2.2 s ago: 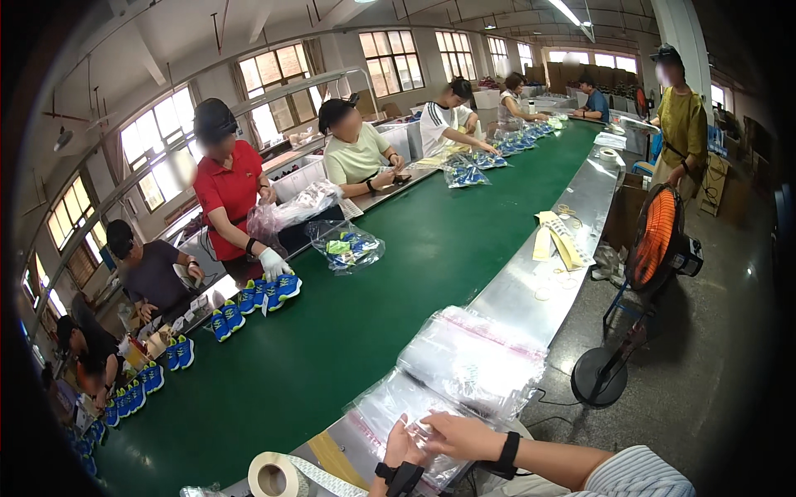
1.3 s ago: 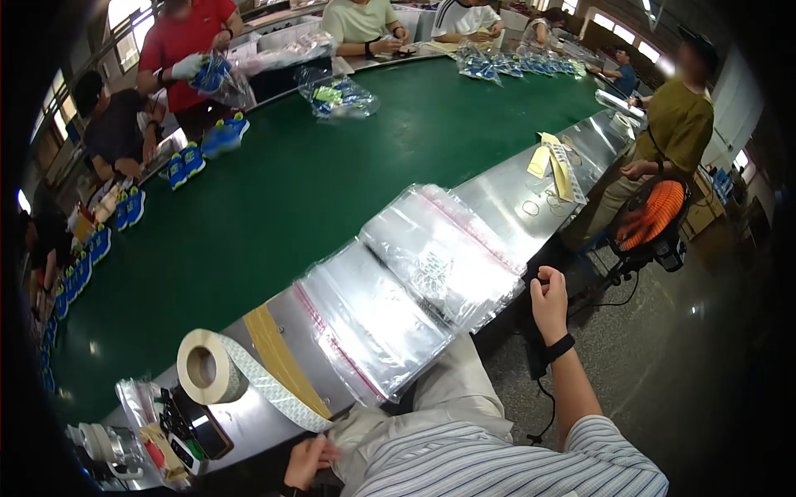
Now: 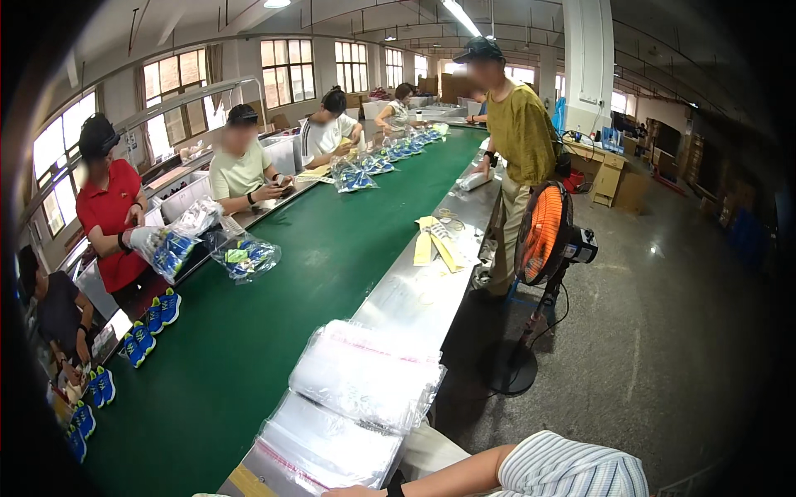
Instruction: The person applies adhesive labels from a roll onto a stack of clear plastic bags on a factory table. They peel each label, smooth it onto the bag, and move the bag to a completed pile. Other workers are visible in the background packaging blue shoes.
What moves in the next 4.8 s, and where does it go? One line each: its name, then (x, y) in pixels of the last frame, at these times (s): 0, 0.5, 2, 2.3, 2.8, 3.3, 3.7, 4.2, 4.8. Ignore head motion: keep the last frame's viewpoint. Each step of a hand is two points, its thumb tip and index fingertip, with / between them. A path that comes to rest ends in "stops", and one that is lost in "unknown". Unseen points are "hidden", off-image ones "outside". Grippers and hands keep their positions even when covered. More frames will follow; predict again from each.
clear plastic bag: (326, 447) (326, 447) (326, 447) (326, 447) (310, 436) (321, 441) (324, 441) (364, 376) (365, 377)
left hand: outside outside outside/(340, 496) outside/(341, 496) (308, 446)/(319, 442) (284, 459)/(311, 461) (309, 485)/(324, 478) outside outside
right hand: outside outside (334, 469)/(332, 458) (330, 454)/(334, 447) (334, 426)/(330, 427) (353, 488)/(337, 473) (337, 461)/(333, 458) (417, 368)/(422, 354) outside/(342, 494)

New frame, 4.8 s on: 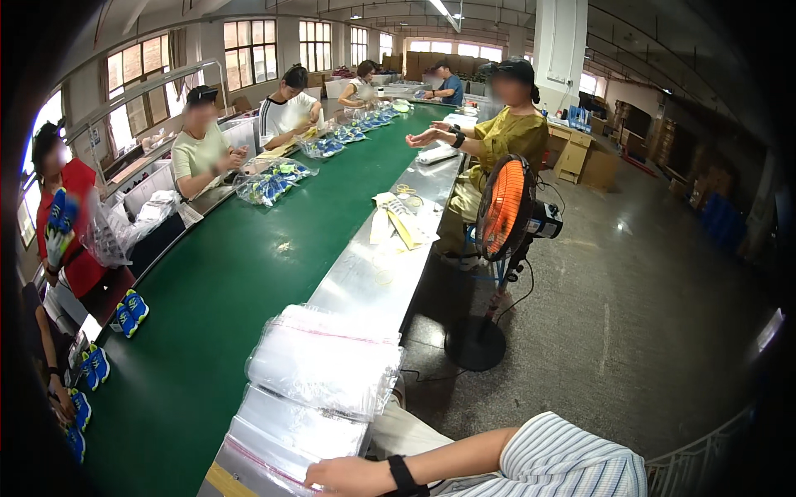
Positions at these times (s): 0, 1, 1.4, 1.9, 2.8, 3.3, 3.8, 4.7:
clear plastic bag: (295, 444) (295, 444) (295, 444) (295, 444) (269, 433) (285, 439) (329, 358) (322, 366)
small white label: hidden hidden outside (300, 487) (282, 434) (304, 443) hidden hidden
left hand: outside outside outside (341, 489)/(309, 475) (266, 441)/(292, 424) (274, 433)/(303, 423) outside/(295, 492) outside
right hand: (323, 490)/(314, 483) outside outside (304, 449)/(306, 440) (315, 427)/(312, 426) (328, 464)/(306, 443) (371, 330)/(370, 328) outside

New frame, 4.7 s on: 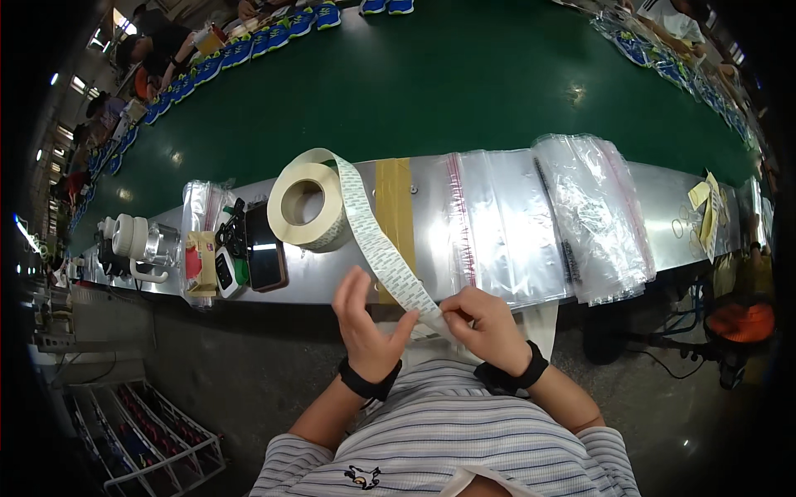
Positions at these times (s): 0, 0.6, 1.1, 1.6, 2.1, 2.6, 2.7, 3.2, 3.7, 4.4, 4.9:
clear plastic bag: (506, 227) (506, 227) (506, 227) (500, 206) (498, 211) (595, 208) stops
left hand: (403, 301)/(380, 276) (470, 310)/(468, 273) (478, 315)/(470, 273) (512, 212)/(544, 232) (529, 201)/(550, 218) (460, 253)/(463, 232) (436, 291)/(457, 283) (441, 308)/(452, 314) (318, 242)/(339, 234) (278, 257)/(259, 252) (453, 323)/(443, 306)
right hand: (447, 317)/(442, 312) (488, 267)/(498, 262) (496, 254)/(515, 244) (522, 236)/(521, 239) (534, 260)/(534, 245) (625, 235)/(622, 235) (646, 256)/(648, 256) (466, 323)/(464, 316) (496, 321)/(496, 322) (526, 352)/(528, 351) (471, 316)/(474, 315)

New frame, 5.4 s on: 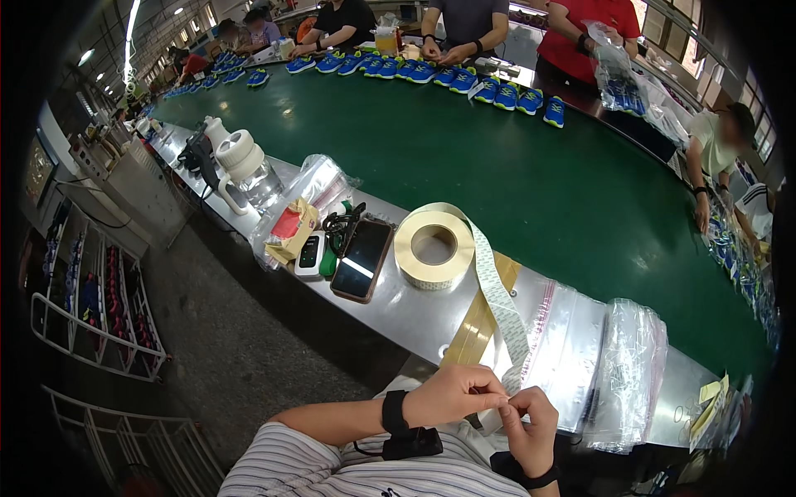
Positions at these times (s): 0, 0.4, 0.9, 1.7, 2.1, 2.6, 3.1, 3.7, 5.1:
clear plastic bag: (563, 352) (563, 352) (563, 352) (557, 341) (557, 342) (622, 374) stops
small white label: (507, 400) (489, 387) (522, 378) (553, 368) hidden hidden hidden hidden hidden
left hand: (499, 403)/(496, 402) (509, 401)/(520, 383) (486, 414)/(508, 382) (562, 355)/(568, 357) (546, 351)/(549, 370) (475, 385)/(486, 383) (476, 397)/(479, 408) (470, 408)/(472, 378) (500, 408)/(514, 392)
right hand: (500, 406)/(510, 408) (504, 432)/(500, 432) (542, 372)/(551, 375) (595, 375)/(593, 371) (540, 407)/(558, 386) (645, 440)/(643, 441) (501, 414)/(499, 401) (491, 411)/(492, 400) (546, 368)/(552, 372)

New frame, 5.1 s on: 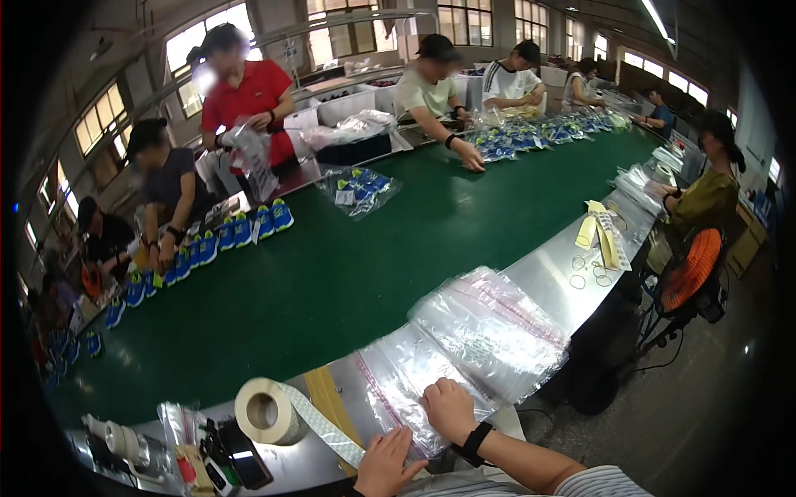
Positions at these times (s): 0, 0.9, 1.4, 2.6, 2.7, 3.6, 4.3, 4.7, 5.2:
clear plastic bag: (414, 381) (408, 379) (480, 335) (437, 371) stops
clear plastic bag: hidden hidden (414, 385) (414, 385) (414, 385) (414, 385) (414, 385) (414, 385) (396, 374)
small white label: hidden hidden hidden hidden hidden (381, 443) hidden hidden (420, 367)
left hand: (421, 457)/(415, 440) (418, 369)/(449, 378) (382, 426)/(406, 419) (367, 451)/(369, 461) (382, 465)/(374, 462) (371, 441)/(382, 437) (450, 444)/(433, 425) (422, 429)/(420, 418) (412, 365)/(433, 369)
right hand: (422, 400)/(430, 397) (437, 419)/(431, 396) (525, 335)/(525, 333) (414, 452)/(413, 453) (409, 453)/(407, 449) (420, 447)/(416, 445) (437, 389)/(449, 382) (464, 366)/(468, 365) (438, 381)/(439, 379)

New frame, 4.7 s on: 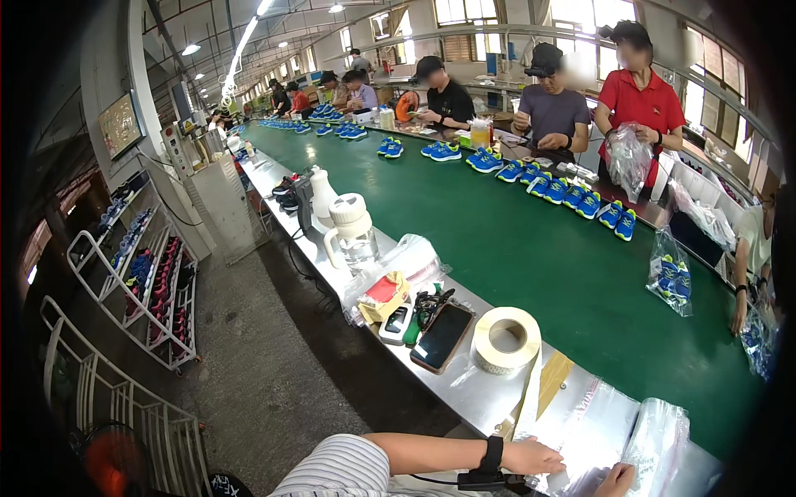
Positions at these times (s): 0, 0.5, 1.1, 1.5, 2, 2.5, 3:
clear plastic bag: (593, 435) (594, 420) (596, 423) (592, 426) (658, 461) (654, 437) (654, 437)
left hand: (561, 469)/(560, 461) (601, 426)/(603, 444) (618, 441)/(618, 457) (590, 452)/(582, 467) (510, 458)/(514, 465) (508, 460)/(509, 468) (532, 459)/(535, 441)
right hand: (612, 465)/(611, 467) (591, 454)/(591, 453) (608, 460)/(613, 451) (592, 470)/(596, 462) outside (523, 475)/(520, 471) (540, 462)/(539, 460)

